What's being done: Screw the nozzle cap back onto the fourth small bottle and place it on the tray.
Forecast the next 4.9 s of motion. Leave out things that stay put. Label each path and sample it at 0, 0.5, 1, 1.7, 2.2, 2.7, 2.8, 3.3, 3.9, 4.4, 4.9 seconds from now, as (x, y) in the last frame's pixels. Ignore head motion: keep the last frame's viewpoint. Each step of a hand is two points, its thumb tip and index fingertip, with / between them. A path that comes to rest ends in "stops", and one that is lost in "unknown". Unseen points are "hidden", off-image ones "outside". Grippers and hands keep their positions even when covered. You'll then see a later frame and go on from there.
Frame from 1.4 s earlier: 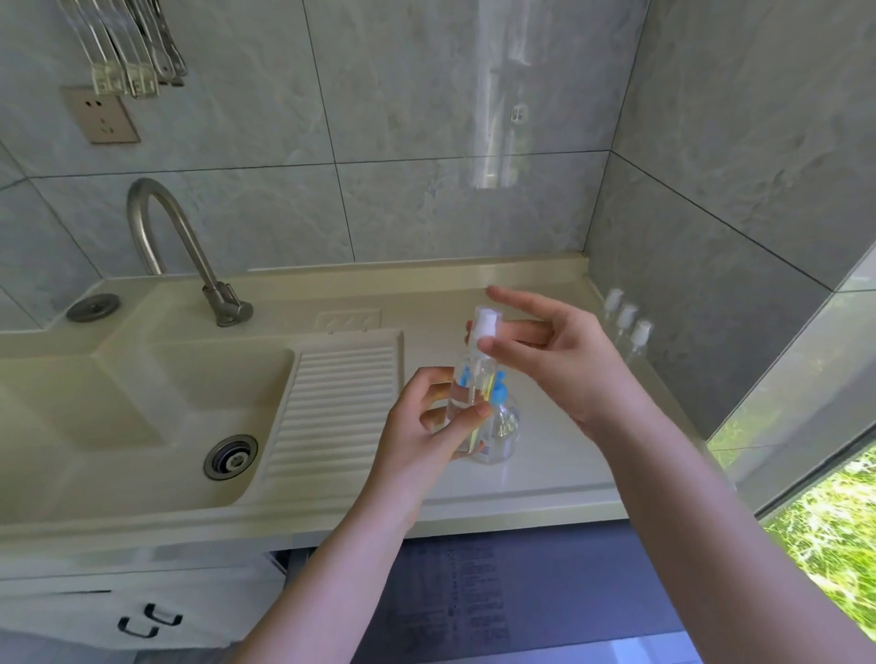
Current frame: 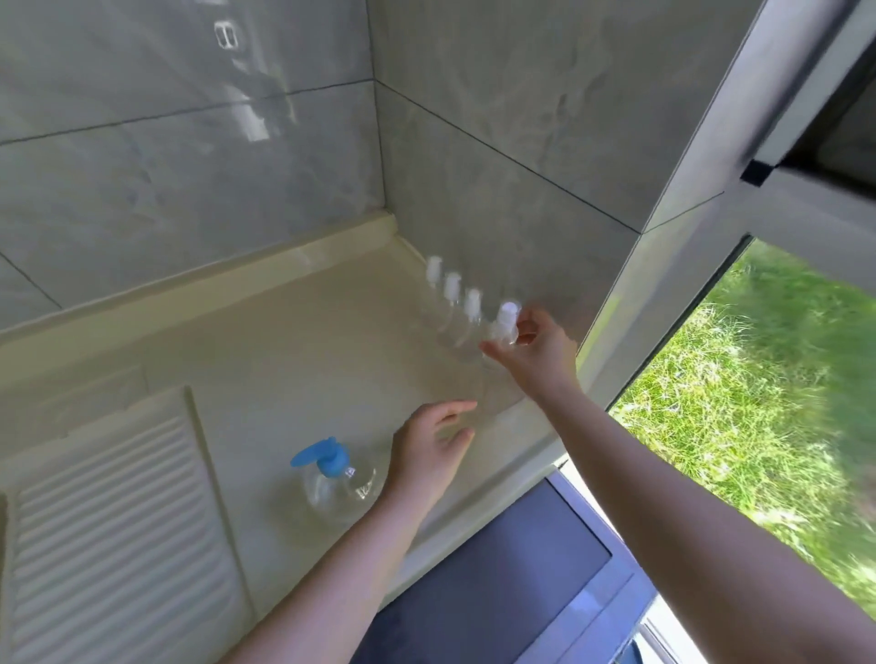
round clear bottle with blue pump: (338, 483) (338, 483) (338, 483) (338, 483) (338, 483) (340, 480) (340, 479) (331, 487) (291, 496) (122, 500) (26, 451)
left hand: (467, 429)/(477, 405) (444, 424)/(453, 400) (446, 423)/(446, 385) (435, 470)/(431, 426) (348, 549)/(340, 527) (310, 587)/(285, 556) (305, 579)/(281, 549) (303, 597)/(287, 565) (229, 607)/(207, 570) (143, 556)/(72, 505) (42, 481)/outside
right hand: (482, 342)/(510, 325) (473, 342)/(495, 328) (468, 347)/(496, 327) (464, 389)/(471, 344) (412, 468)/(404, 426) (340, 536)/(342, 432) (337, 526)/(341, 438) (334, 524)/(324, 448) (252, 529)/(283, 445) (51, 534)/(114, 442) outside/(37, 402)

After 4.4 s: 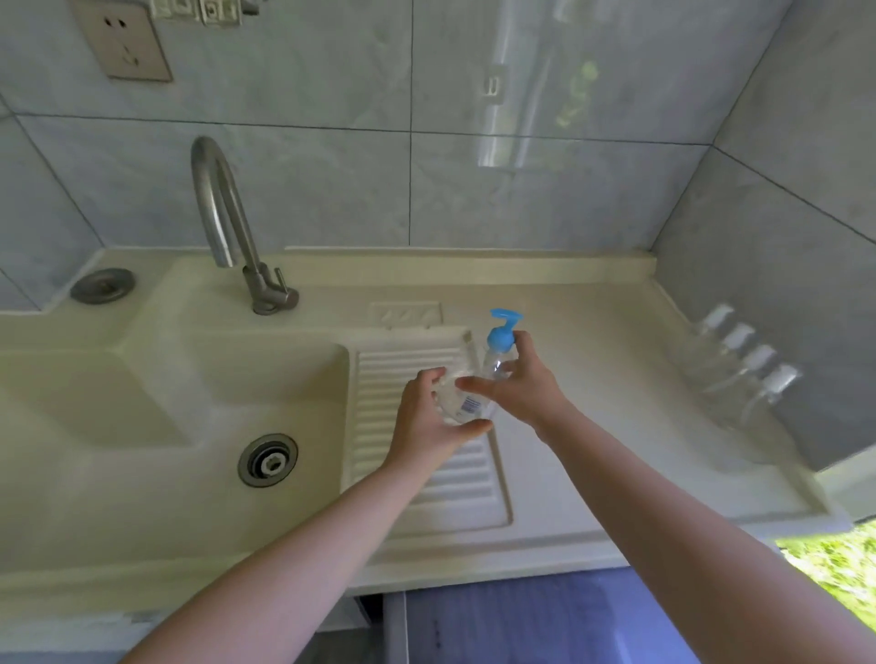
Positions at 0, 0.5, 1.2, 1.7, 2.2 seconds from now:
round clear bottle with blue pump: (476, 382) (410, 326) (361, 279) (339, 285) (338, 284)
left hand: (489, 423)/(445, 371) (424, 349)/(391, 318) (365, 291)/(349, 266) (343, 304)/(313, 277) (345, 294)/(315, 276)
right hand: (460, 380)/(494, 342) (387, 327)/(428, 299) (363, 281)/(362, 250) (316, 282)/(351, 258) (345, 288)/(356, 259)

